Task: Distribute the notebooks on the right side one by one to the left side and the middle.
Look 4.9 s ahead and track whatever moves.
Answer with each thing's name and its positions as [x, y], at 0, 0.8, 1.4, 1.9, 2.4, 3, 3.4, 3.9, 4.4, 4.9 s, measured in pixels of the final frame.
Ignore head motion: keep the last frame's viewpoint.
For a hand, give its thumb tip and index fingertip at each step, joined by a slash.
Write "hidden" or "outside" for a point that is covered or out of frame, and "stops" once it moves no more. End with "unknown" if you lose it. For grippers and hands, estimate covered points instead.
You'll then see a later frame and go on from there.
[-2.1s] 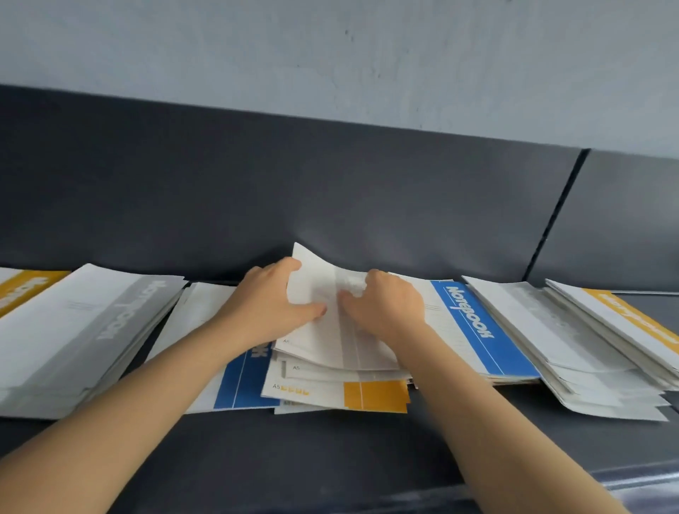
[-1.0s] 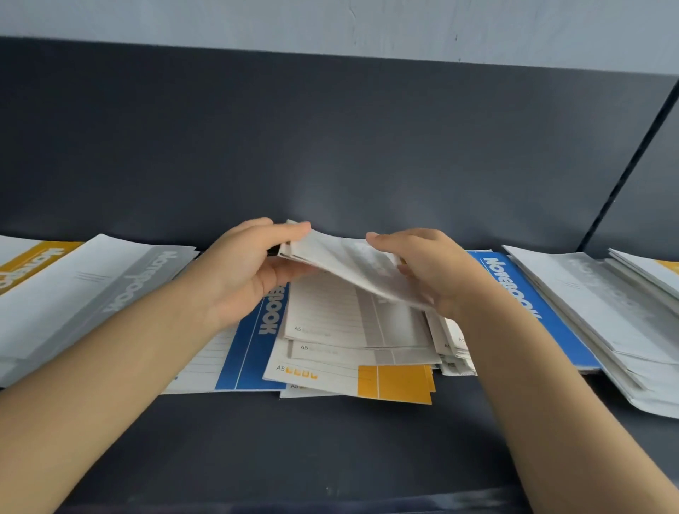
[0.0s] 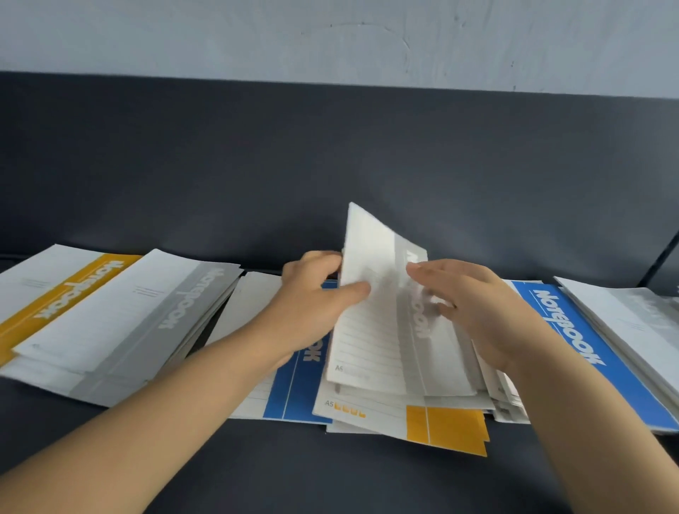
bunch of gray-striped notebooks: [390, 313] [162, 300] [143, 307] [158, 310] [148, 302] [148, 302] [148, 302] [148, 302] [148, 302] hidden
bunch of gray-striped notebooks: [396, 325] [396, 325] [396, 325] [396, 325] [396, 325] [397, 313] [394, 316] [398, 285] [320, 286] [161, 284]
left hand: [373, 278]/[374, 275] [132, 306]/[135, 275] [119, 369]/[162, 307] [103, 381]/[168, 283] [312, 324]/[311, 274] [408, 322]/[384, 269] [394, 304]/[364, 263] [364, 273]/[377, 261] [295, 244]/[302, 260] [153, 270]/[155, 256]
right hand: [409, 266]/[407, 270] [115, 301]/[174, 244] [99, 318]/[140, 302] [109, 315]/[173, 282] [343, 285]/[385, 277] [409, 301]/[424, 312] [400, 310]/[395, 284] [430, 263]/[442, 232] [384, 273]/[368, 271] [181, 278]/[193, 267]

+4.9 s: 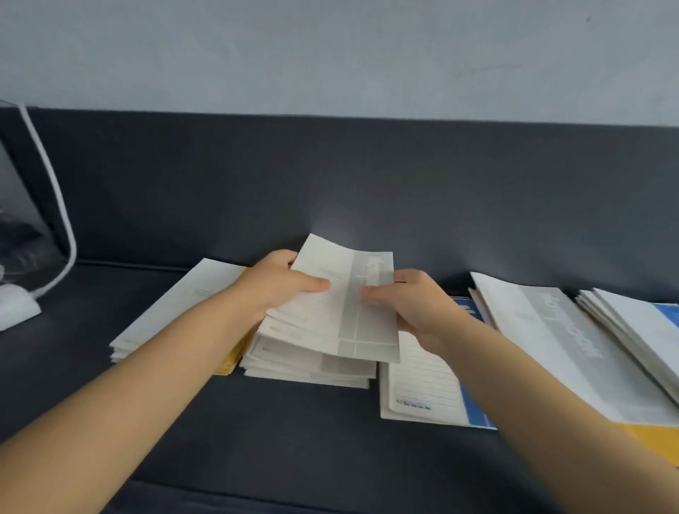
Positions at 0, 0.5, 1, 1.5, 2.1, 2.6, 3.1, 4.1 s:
bunch of gray-striped notebooks: [339, 299] [319, 318] [323, 318] [323, 318] [323, 318] [323, 318] [323, 318] hidden
gray-striped notebook: [557, 339] [557, 339] [557, 339] [546, 338] [561, 304] [557, 315] [365, 300] [319, 322]
left hand: [331, 286]/[322, 272] [327, 306]/[323, 274] [563, 323]/[530, 288] [576, 352]/[509, 309] [533, 289]/[530, 265] [543, 300]/[511, 266] [365, 296]/[341, 252] [396, 316]/[363, 290]
right hand: [361, 294]/[360, 284] [364, 302]/[372, 292] [555, 333]/[565, 321] [557, 328]/[559, 330] [572, 297]/[586, 269] [564, 303]/[567, 281] [372, 297]/[404, 281] [416, 302]/[413, 274]

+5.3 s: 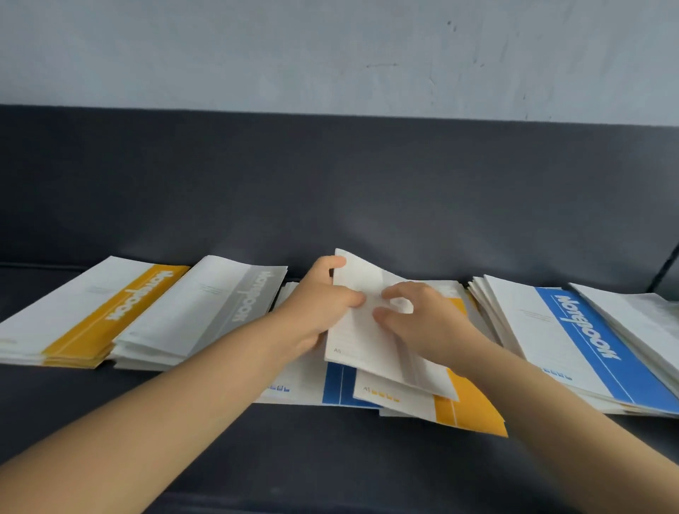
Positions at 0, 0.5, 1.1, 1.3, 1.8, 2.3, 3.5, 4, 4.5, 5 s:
gray-striped notebook: [382, 323] [235, 293] [215, 306] stops
yellow-striped notebook: [440, 397] [440, 397] [440, 397] [440, 397] [398, 342] [221, 286] [102, 304] stops
gray-striped notebook: hidden hidden hidden hidden [469, 339] [469, 339] [469, 339] [469, 339] [425, 324] [427, 309]
left hand: [365, 297]/[349, 258] [220, 271]/[215, 252] [252, 275]/[257, 261] [336, 303]/[326, 285] [385, 305]/[372, 261] [204, 258]/[207, 235] [220, 293]/[224, 244] [411, 332]/[386, 302] [424, 370]/[395, 299] [421, 293]/[407, 291]
right hand: [374, 301]/[380, 283] [243, 306]/[268, 275] [311, 284]/[327, 268] [380, 312]/[407, 295] [408, 302]/[424, 283] [240, 270]/[274, 243] [244, 290]/[273, 258] [437, 322]/[468, 311] [424, 305]/[450, 314] [447, 275]/[452, 304]

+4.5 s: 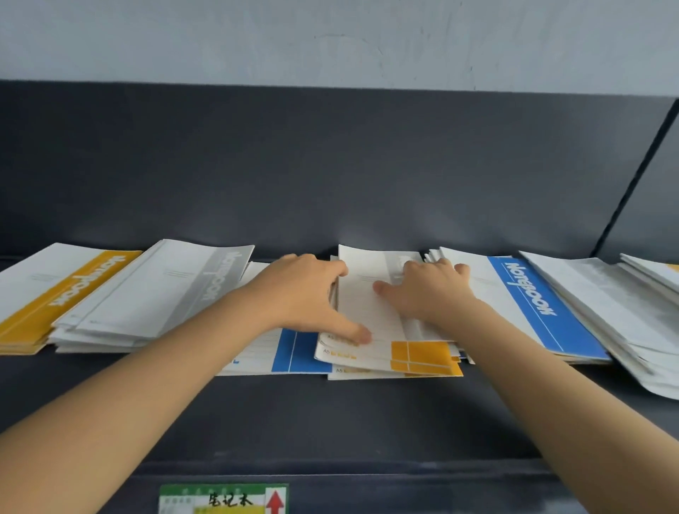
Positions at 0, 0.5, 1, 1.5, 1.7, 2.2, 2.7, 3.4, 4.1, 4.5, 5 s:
gray-striped notebook: [384, 297] [384, 280] [354, 247] [206, 270] [193, 294] [178, 297] [164, 287] stops
bunch of yellow-striped notebooks: [387, 355] [387, 355] [387, 355] [387, 355] [387, 355] [387, 355] [387, 355] [383, 298] [386, 264] [365, 272] [226, 268]
left hand: [373, 335]/[349, 271] [365, 259]/[357, 261] [316, 265]/[319, 230] [183, 259]/[174, 223] [160, 289]/[151, 259] [210, 279]/[211, 238] [358, 287]/[343, 266] [351, 368]/[365, 271] [367, 281]/[365, 238] [348, 254]/[351, 247] [197, 243]/[204, 231]
right hand: [378, 276]/[406, 284] [399, 246]/[407, 275] [378, 256]/[394, 241] [233, 261]/[248, 237] [211, 279]/[231, 256] [239, 274]/[254, 263] [392, 286]/[405, 277] [390, 261]/[399, 260] [395, 243]/[416, 231] [398, 244]/[406, 229] [252, 243]/[291, 211]

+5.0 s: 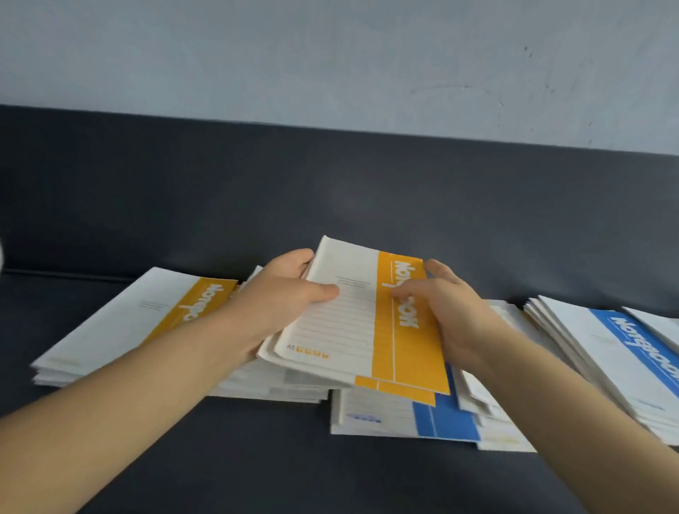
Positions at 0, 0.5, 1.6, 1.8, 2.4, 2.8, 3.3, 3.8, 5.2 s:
bunch of yellow-striped notebooks: [361, 318] [179, 301] [152, 314] stops
gray-striped notebook: [504, 339] [504, 339] [504, 339] [504, 339] [499, 334] [363, 298] [285, 332] [280, 325] hidden
gray-striped notebook: hidden hidden hidden hidden [515, 376] [515, 376] [515, 376] [515, 376] [293, 328]
left hand: [336, 292]/[341, 278] [142, 284]/[149, 273] [371, 327]/[352, 286] [465, 348]/[428, 320] [461, 317]/[455, 289] [327, 284]/[343, 266] [252, 296]/[267, 272] [450, 331]/[411, 324] [260, 322]/[252, 281]
right hand: [388, 293]/[412, 258] [165, 295]/[191, 272] [403, 318]/[414, 305] [485, 331]/[494, 317] [495, 311]/[504, 310] [383, 298]/[393, 295] [306, 328]/[334, 314] [474, 326]/[488, 313] [333, 316]/[318, 297]

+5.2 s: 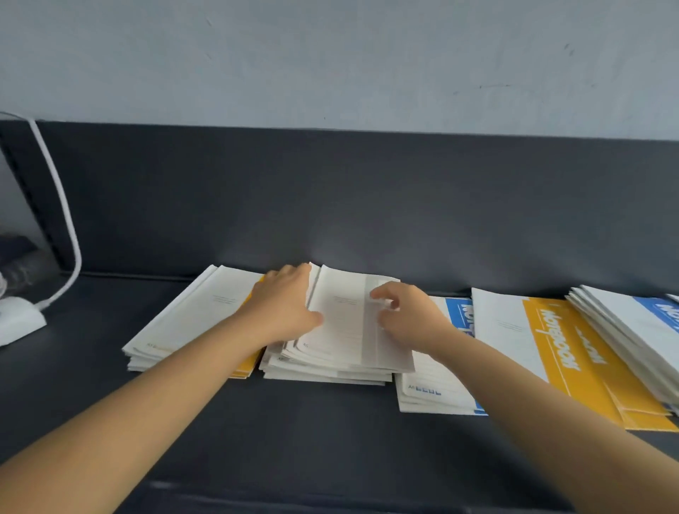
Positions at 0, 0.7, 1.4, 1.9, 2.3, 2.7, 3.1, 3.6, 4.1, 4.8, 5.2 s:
stack of mostly yellow-striped notebooks: [546, 350] [547, 354] [586, 365] [571, 363] [572, 363] [572, 364] [571, 363] [574, 363] [588, 360] [611, 267] [627, 275]
blue-striped notebook: [440, 366] [440, 366] [440, 366] [454, 361] [447, 360] [441, 357] [441, 357] [448, 357] stops
left hand: [321, 312]/[309, 275] [505, 336]/[471, 316] [534, 319]/[506, 311] [487, 327]/[481, 319] [495, 334]/[462, 307] [486, 331]/[469, 299] [481, 335]/[481, 321] [501, 338]/[500, 340] [523, 325]/[537, 330] [530, 274]/[531, 230] [566, 280]/[546, 239]
right hand: [387, 306]/[370, 290] [545, 331]/[554, 317] [535, 316]/[564, 332] [529, 312]/[541, 315] [523, 311]/[534, 312] [526, 315]/[533, 312] [528, 318]/[536, 317] [529, 318]/[534, 315] [545, 306]/[563, 328] [600, 245]/[619, 240] [618, 249]/[613, 234]

